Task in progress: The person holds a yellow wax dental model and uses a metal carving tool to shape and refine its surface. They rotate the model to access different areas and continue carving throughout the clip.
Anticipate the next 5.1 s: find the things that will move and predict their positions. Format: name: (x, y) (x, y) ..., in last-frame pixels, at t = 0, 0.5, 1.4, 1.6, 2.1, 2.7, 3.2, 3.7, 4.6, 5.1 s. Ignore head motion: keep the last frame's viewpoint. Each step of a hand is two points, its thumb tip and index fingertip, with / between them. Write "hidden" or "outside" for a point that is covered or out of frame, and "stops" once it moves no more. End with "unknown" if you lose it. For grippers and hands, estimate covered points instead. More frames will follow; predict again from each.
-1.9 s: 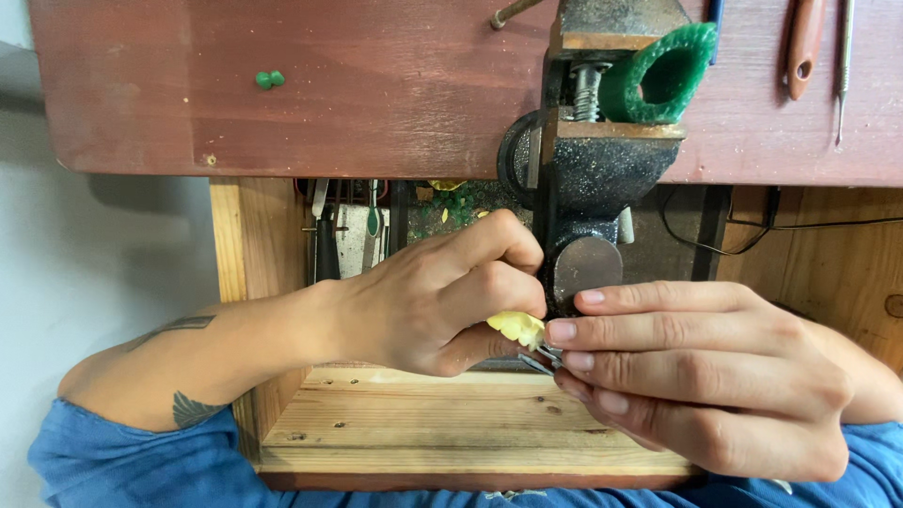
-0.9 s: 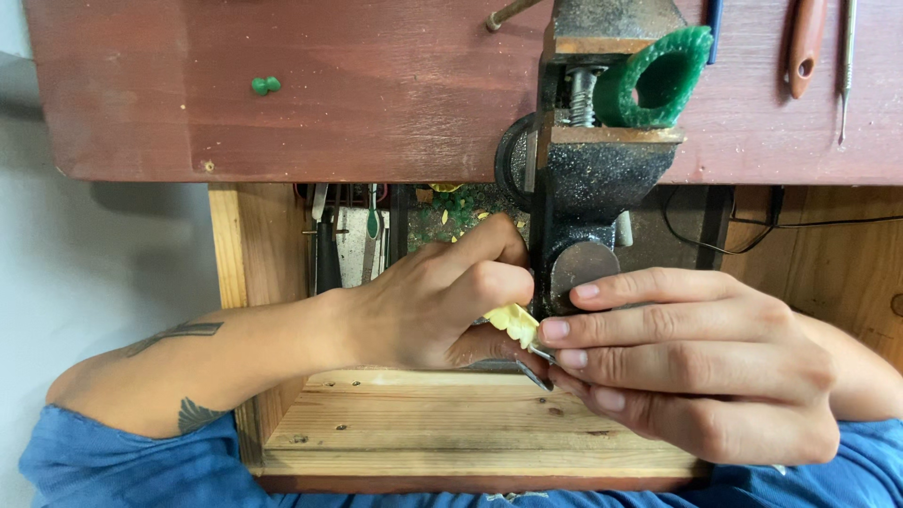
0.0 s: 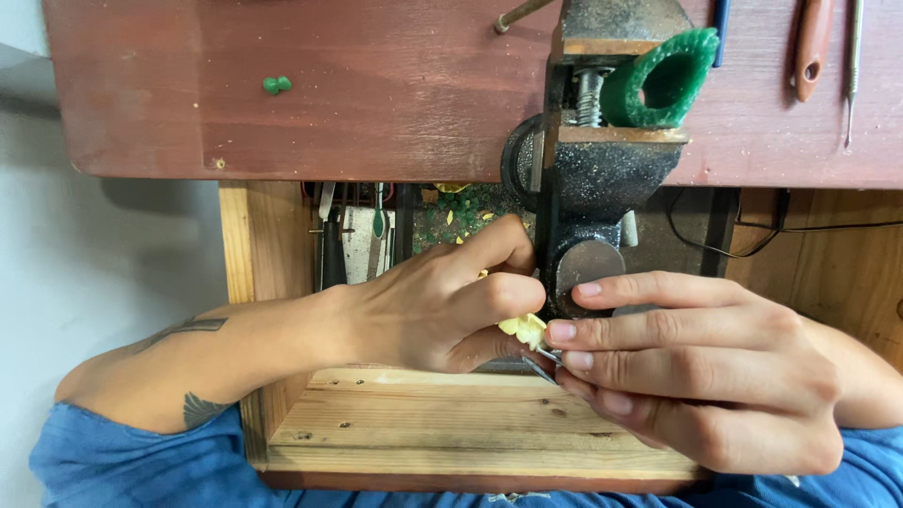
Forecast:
yellow wax dental model: (525, 329) (530, 332) (532, 333) (533, 335) (533, 335) (540, 331) (539, 338) (547, 346) stops
metal carving tool: (549, 356) (552, 360) (554, 360) (555, 361) (554, 360) (614, 364) (574, 363) stops
left hand: (534, 344)/(534, 303) (539, 341)/(535, 309) (537, 343)/(538, 309) (540, 339)/(539, 310) (541, 347)/(536, 309) (541, 353)/(542, 304) (553, 347)/(548, 312) (530, 324)/(546, 321) (533, 325)/(542, 330) (526, 327)/(541, 328)
right hand: (619, 415)/(614, 408) (621, 418)/(616, 411) (635, 437)/(615, 415) (633, 437)/(617, 415) (651, 447)/(610, 414) (622, 400)/(655, 398) (622, 445)/(638, 427) (628, 455)/(619, 435) (616, 455)/(620, 437) (627, 459)/(613, 432)

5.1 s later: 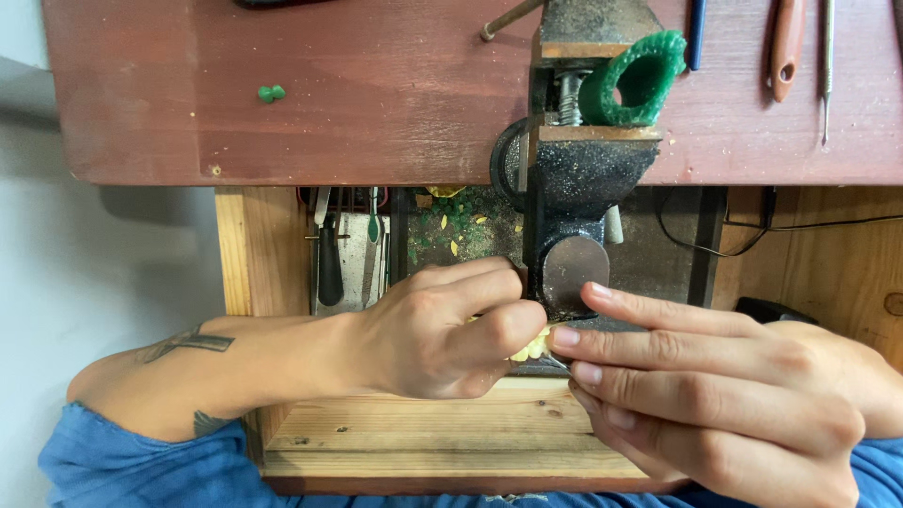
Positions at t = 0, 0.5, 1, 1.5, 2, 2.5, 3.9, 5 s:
yellow wax dental model: (533, 346) (524, 341) (524, 345) (523, 342) (514, 311) (519, 305) stops
metal carving tool: (560, 363) (560, 370) (553, 366) (549, 367) (559, 347) (554, 344) (544, 341) (540, 340)
left hand: (513, 325)/(527, 325) (499, 349)/(522, 319) (504, 331)/(524, 324) (520, 334)/(519, 323) (532, 357)/(509, 281) (536, 354)/(513, 267) (537, 353)/(516, 277) (537, 357)/(512, 278)
right hand: (610, 449)/(596, 423) (634, 454)/(594, 413) (640, 450)/(581, 397) (657, 448)/(580, 386) (639, 396)/(626, 391) (610, 378)/(619, 387) (607, 376)/(622, 393) (595, 379)/(619, 390)

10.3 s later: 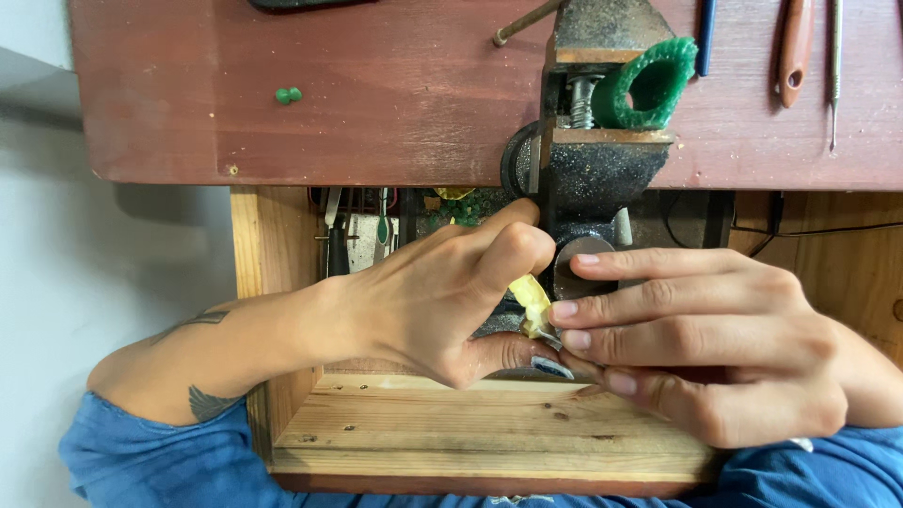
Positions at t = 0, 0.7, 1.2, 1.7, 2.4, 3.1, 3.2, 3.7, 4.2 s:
metal carving tool: (553, 339) (567, 348) (602, 349) (561, 325) (557, 331) stops
left hand: (548, 350)/(530, 271) (542, 345)/(507, 269) (536, 346)/(543, 251) (533, 336)/(534, 243) stops
right hand: (609, 395)/(625, 389) (656, 382)/(650, 387) (618, 377)/(636, 383) (618, 372)/(628, 377) (608, 382)/(647, 384) (599, 376)/(630, 375) (597, 370)/(587, 349) (599, 371)/(587, 349) (604, 369)/(645, 381)

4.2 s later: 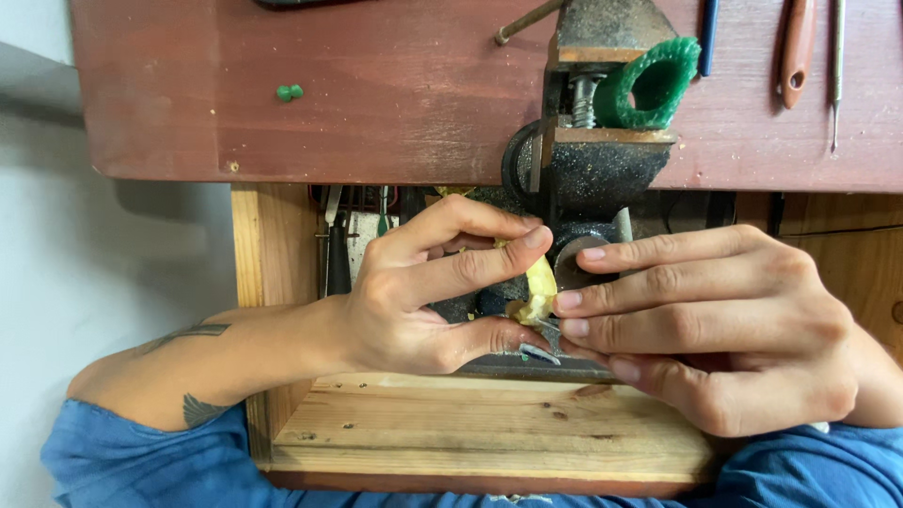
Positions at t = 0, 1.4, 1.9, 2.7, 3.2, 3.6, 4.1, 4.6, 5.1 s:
right hand: (603, 366)/(643, 377) (611, 369)/(645, 379) (599, 362)/(655, 376) (605, 376)/(650, 383) (607, 363)/(648, 382) (602, 357)/(642, 377) (601, 374)/(622, 383) (606, 376)/(632, 386) (614, 370)/(642, 382)

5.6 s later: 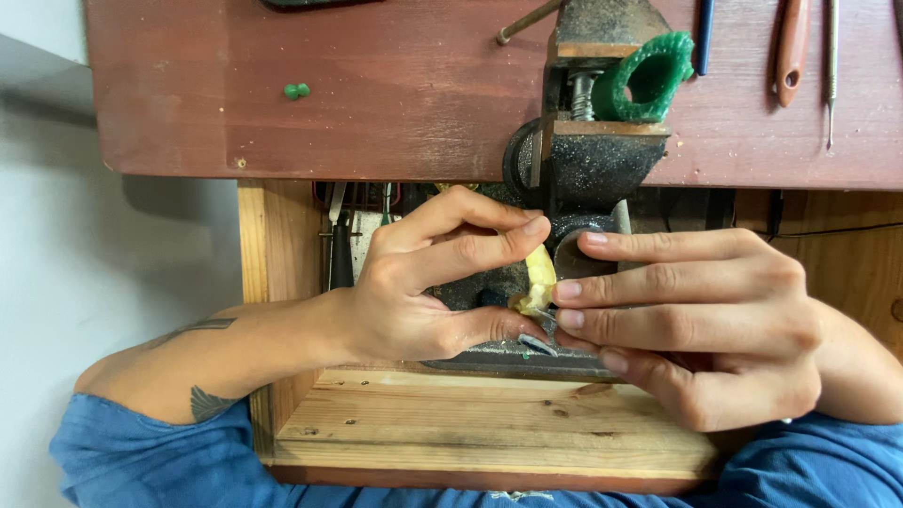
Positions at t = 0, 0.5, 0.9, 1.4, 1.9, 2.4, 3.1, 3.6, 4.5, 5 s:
right hand: (614, 349)/(635, 372) (616, 351)/(644, 377) (607, 349)/(633, 373) (608, 351)/(630, 369) (610, 354)/(650, 370) (610, 363)/(634, 367) (614, 359)/(640, 372) (616, 357)/(647, 372) (593, 344)/(627, 356) (601, 339)/(627, 353)

